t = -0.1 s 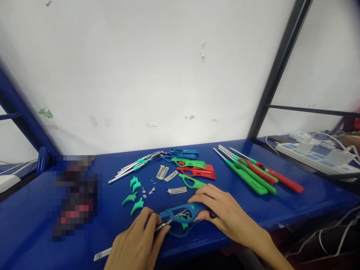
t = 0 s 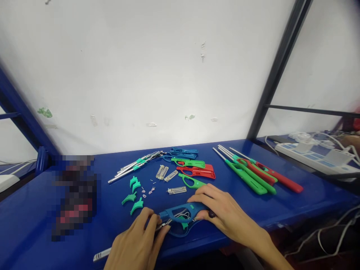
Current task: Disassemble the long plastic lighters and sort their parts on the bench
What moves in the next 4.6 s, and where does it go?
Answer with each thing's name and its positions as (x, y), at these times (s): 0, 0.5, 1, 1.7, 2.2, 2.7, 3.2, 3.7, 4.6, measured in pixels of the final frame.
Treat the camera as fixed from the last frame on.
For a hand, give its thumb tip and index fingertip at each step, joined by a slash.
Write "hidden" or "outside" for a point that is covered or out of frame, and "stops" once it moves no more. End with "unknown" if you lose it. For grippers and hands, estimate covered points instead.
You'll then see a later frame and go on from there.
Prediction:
blue lighter upper shell half: (186, 211) (193, 193) (191, 197) stops
blue lighter lower shell half: (187, 226) (190, 219) (190, 219) (188, 222) (189, 223) (186, 218) (184, 222) (177, 229) (177, 229)
clear lighter fuel tank: hidden (198, 207) (198, 207) (200, 207) (199, 203) (210, 185) (188, 205) (175, 217) (164, 184)
metal lighter nozzle with green collar and wires: (109, 252) (107, 259) (112, 252) (114, 247) (113, 254) (107, 257) (100, 266) stops
small pale valve lever: hidden hidden hidden (190, 211) (192, 207) (202, 185) (179, 206) (165, 224) hidden
left hand: (157, 230)/(162, 224) (160, 227)/(165, 227) (159, 227)/(168, 215) (154, 228)/(167, 216) (161, 227)/(169, 223) (153, 227)/(166, 220) (163, 225)/(163, 207) (158, 230)/(165, 223) (145, 188)/(147, 193)
right hand: (194, 217)/(188, 203) (202, 200)/(195, 189) (205, 190)/(199, 188) (196, 209)/(196, 209) (197, 206)/(198, 204) (208, 188)/(206, 186) (185, 204)/(183, 205) (172, 219)/(171, 219) (160, 187)/(164, 181)

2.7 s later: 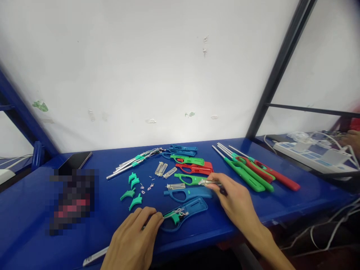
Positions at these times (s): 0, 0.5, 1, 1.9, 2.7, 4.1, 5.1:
blue lighter lower shell half: (184, 214) (182, 218) (175, 225) (175, 225) (183, 218) (182, 214) (181, 215)
clear lighter fuel tank: (209, 182) (186, 201) (173, 213) (163, 180) (166, 181) stops
green lighter trigger: (174, 217) (174, 217) (174, 217) (174, 217) (177, 215) (163, 200) (161, 199)
metal lighter nozzle with green collar and wires: (105, 252) (97, 261) (97, 261) (97, 261) (119, 238) (99, 238) hidden
small pale valve lever: (201, 182) (177, 203) (163, 220) hidden hidden hidden hidden
left hand: (151, 223)/(165, 216) (161, 221)/(162, 203) (156, 225)/(163, 219) (144, 185)/(146, 189) (161, 209)/(169, 217) (153, 207)/(160, 199) unknown
right hand: (206, 185)/(205, 183) (184, 201)/(182, 202) (171, 215)/(169, 215) (158, 184)/(163, 178) (190, 216)/(184, 205) (190, 214)/(185, 204) (191, 218)/(185, 207)

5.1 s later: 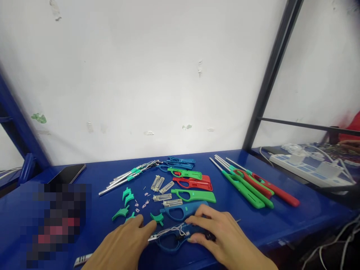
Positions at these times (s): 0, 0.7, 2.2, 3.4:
blue lighter lower shell half: (178, 237) (180, 235) (216, 211) (210, 203)
metal lighter nozzle with green collar and wires: hidden (124, 241) (184, 176) (181, 174)
right hand: (189, 240)/(183, 227) (190, 239)/(184, 226) (227, 213)/(219, 199) (220, 205)/(214, 193)

